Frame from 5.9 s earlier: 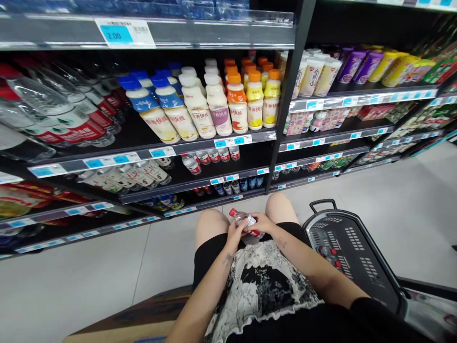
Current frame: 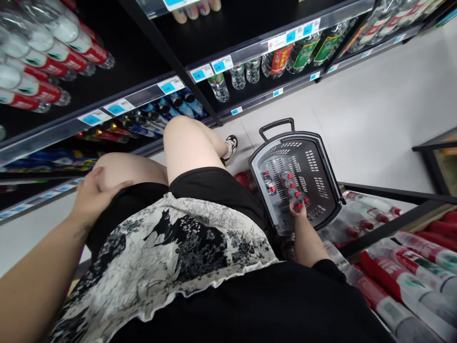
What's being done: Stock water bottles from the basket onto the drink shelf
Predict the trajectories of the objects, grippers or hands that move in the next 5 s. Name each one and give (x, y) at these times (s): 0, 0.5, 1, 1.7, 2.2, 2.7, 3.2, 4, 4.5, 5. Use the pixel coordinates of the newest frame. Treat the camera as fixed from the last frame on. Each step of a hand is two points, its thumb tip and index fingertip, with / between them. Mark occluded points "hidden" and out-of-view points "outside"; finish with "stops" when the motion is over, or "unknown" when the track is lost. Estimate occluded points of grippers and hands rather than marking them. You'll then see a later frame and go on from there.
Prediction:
small red-capped water bottle: hidden hidden (274, 171) (100, 177) (146, 173) (149, 175) (157, 175) (157, 172) (153, 183) (148, 179)
left hand: (134, 179)/(101, 169) (134, 182)/(101, 170) (131, 181)/(137, 165) (120, 204)/(135, 186) (155, 209)/(163, 187) (162, 209)/(170, 189) (159, 206)/(163, 191) (168, 199)/(157, 183) (132, 184)/(157, 194) (132, 183)/(159, 184)

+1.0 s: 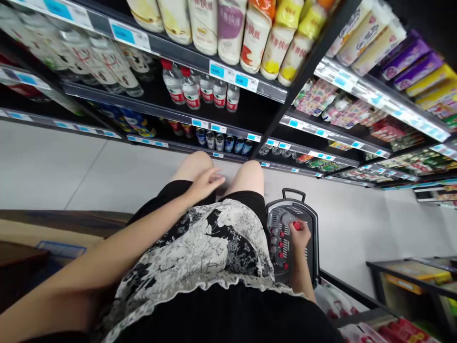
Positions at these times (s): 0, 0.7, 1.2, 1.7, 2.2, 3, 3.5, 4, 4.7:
small red-capped water bottle: (291, 222) (224, 171) (233, 179) (233, 181) (236, 184) (231, 181) (230, 186) (227, 182) (225, 183)
left hand: (225, 180)/(223, 170) (222, 190)/(222, 182) (226, 204)/(229, 192) (227, 207)/(229, 195) (227, 203)/(226, 194) (227, 201)/(221, 187) (222, 181)/(224, 194) (226, 181)/(227, 189) (227, 198)/(221, 187)
right hand: (291, 223)/(294, 220) (233, 152)/(235, 151) (250, 169)/(235, 170) (249, 167)/(232, 171) (248, 170)/(235, 175) (243, 169)/(233, 167) (237, 170)/(234, 173) (239, 171)/(232, 170) (231, 171)/(230, 172)

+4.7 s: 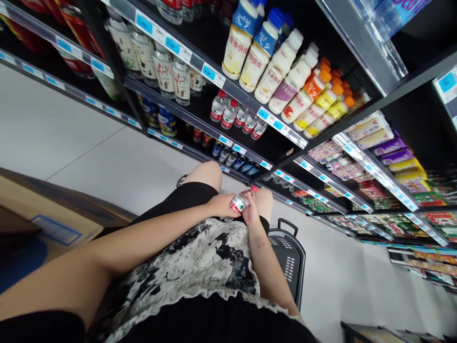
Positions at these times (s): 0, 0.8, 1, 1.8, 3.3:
small red-capped water bottle: (241, 201) (237, 135) (238, 130) hidden (233, 128)
left hand: (241, 216)/(235, 204) (244, 138)/(237, 134) (244, 137)/(236, 129) unknown
right hand: (250, 192)/(247, 192) (262, 185)/(263, 190) (261, 184)/(261, 189) stops

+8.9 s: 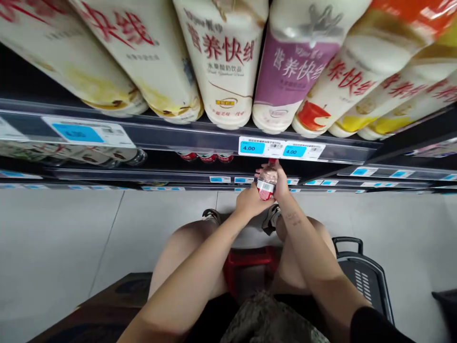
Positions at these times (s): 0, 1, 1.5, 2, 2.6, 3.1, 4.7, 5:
small red-capped water bottle: (268, 180) (271, 184) (275, 184) (272, 183) (257, 170) (249, 169) hidden hidden
right hand: (276, 160)/(264, 168) (285, 158)/(267, 167) (289, 157)/(269, 165) (280, 159)/(272, 163) (251, 175)/(260, 167) (247, 171)/(252, 164) (260, 160)/(255, 158) (274, 152)/(260, 148)

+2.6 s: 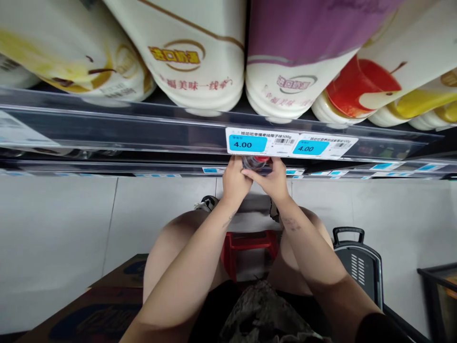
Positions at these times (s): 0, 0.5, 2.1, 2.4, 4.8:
small red-capped water bottle: (256, 163) (247, 160) hidden hidden hidden
left hand: (251, 168)/(248, 153) (241, 162)/(239, 150) (249, 162)/(246, 150) (252, 161)/(244, 147) unknown
right hand: (249, 170)/(260, 159) (245, 164)/(251, 154) (260, 149)/(255, 145) (277, 139)/(260, 133) unknown

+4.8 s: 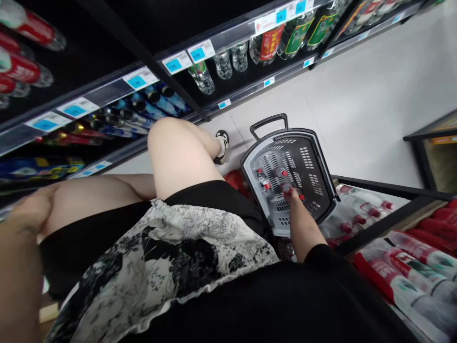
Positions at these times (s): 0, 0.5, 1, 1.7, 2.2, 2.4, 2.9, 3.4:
small red-capped water bottle: hidden (276, 199) (280, 185) (70, 217) (124, 175) (128, 170) (134, 164) (130, 165)

